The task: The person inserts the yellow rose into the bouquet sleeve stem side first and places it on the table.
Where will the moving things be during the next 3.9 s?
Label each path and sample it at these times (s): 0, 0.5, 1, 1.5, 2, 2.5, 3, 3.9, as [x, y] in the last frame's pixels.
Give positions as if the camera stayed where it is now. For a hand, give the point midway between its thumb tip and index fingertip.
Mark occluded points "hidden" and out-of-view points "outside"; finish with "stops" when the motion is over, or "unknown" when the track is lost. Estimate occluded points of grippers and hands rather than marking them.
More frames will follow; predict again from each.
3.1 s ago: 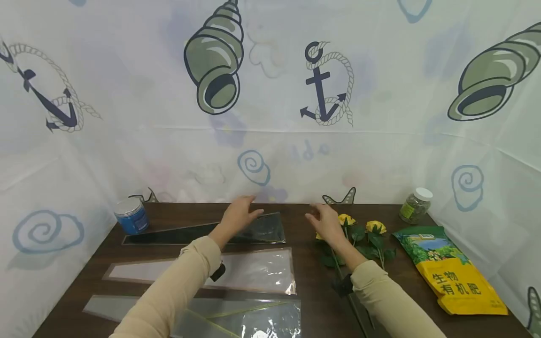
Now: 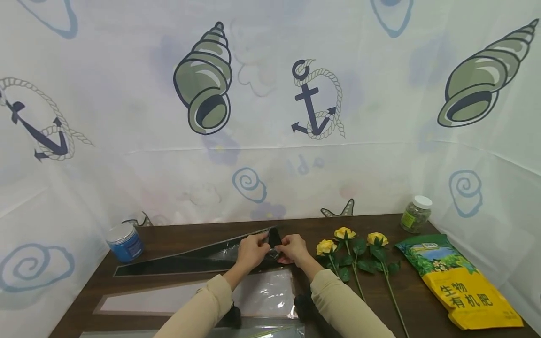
yellow rose: [334, 267] [334, 267] [336, 272] [339, 277] [332, 251] [336, 210] [319, 217] [305, 220]
right hand: [270, 248] [271, 247] [293, 240] [335, 287] [324, 261] [320, 211] [303, 219] [289, 226]

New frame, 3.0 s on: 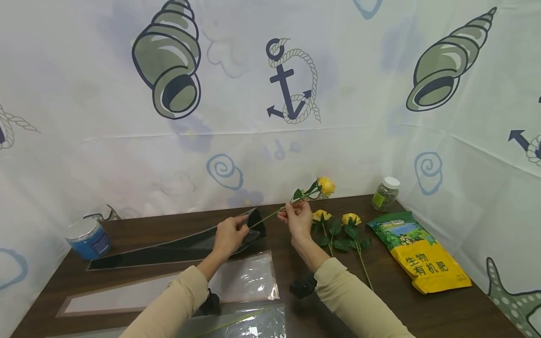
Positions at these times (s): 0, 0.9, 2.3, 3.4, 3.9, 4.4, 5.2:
black bouquet sleeve: [184, 248] [191, 247] [197, 246] [200, 246] [200, 248] stops
yellow rose: [296, 201] [283, 205] [289, 204] [286, 209] [283, 210] [278, 214] [278, 215]
left hand: [239, 221] [245, 217] [250, 216] [254, 216] stops
right hand: [281, 204] [267, 211] [279, 206] [282, 209] [283, 205] [279, 211] [281, 210]

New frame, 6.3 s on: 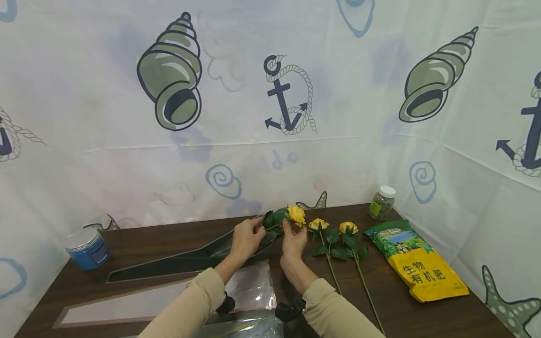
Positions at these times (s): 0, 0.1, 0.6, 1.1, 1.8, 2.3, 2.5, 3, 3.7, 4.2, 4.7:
black bouquet sleeve: [198, 260] [201, 257] [201, 257] [201, 256] [201, 256] [201, 253] [201, 252] [204, 249] [204, 248] [203, 252] [200, 252]
yellow rose: [274, 226] [274, 226] [270, 228] [271, 227] [266, 231] [266, 229] [265, 229] [265, 228] [256, 230] [255, 230] [251, 231]
left hand: [256, 222] [255, 222] [257, 221] [258, 220] [259, 221] [259, 221] [259, 221] [260, 220] [247, 228] [242, 235] [241, 235]
right hand: [281, 218] [282, 218] [279, 219] [284, 215] [278, 219] [275, 220] [274, 221] [272, 223] [268, 226] stops

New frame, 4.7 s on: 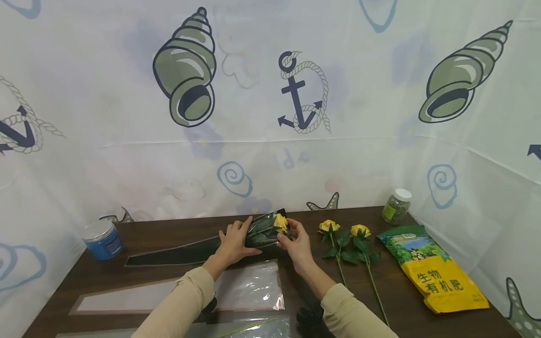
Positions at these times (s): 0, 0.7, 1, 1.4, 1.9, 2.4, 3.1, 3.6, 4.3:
black bouquet sleeve: [210, 248] [212, 247] [209, 250] [210, 247] [208, 247] [209, 245] [203, 248] [199, 247] [209, 243]
yellow rose: [260, 230] [262, 231] [259, 232] [260, 233] [254, 232] [245, 237] [236, 238] stops
left hand: [250, 234] [253, 232] [253, 233] [254, 233] [253, 233] [251, 233] [240, 239] [235, 241] [240, 283]
right hand: [275, 227] [275, 225] [276, 226] [276, 225] [276, 224] [268, 229] [272, 236] [273, 245] [277, 280]

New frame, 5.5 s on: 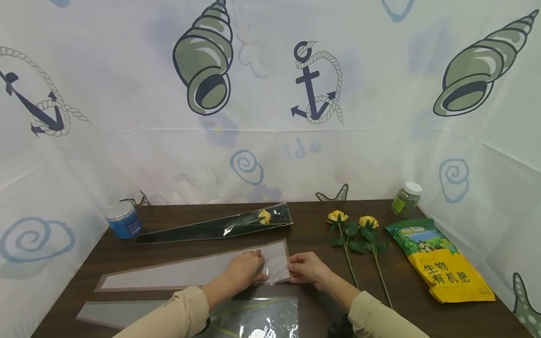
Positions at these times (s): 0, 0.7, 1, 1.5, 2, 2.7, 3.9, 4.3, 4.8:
pink bouquet sleeve: [203, 271] [213, 262] [215, 261] [217, 262] [231, 259] [233, 260] [227, 256] stops
yellow rose: [344, 240] [344, 240] [344, 240] [344, 240] [344, 240] [343, 241] [342, 212] [349, 207] [333, 215]
left hand: [257, 272] [272, 252] [275, 252] [273, 245] [272, 240] [278, 242] [277, 242] [278, 242] [283, 237]
right hand: [279, 266] [277, 262] [277, 261] [280, 256] [293, 245] [338, 254] [327, 219] [330, 212] [309, 225]

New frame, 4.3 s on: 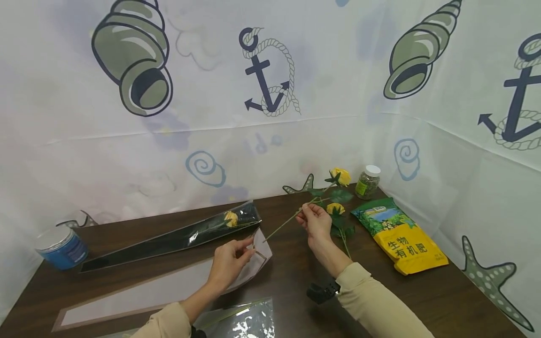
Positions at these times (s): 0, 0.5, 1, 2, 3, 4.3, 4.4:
yellow rose: [315, 198] [301, 208] [291, 213] [293, 210] [285, 220] [276, 231] [276, 231]
left hand: [247, 245] [252, 239] [256, 234] stops
right hand: [297, 205] [277, 222] [267, 228] [282, 213] stops

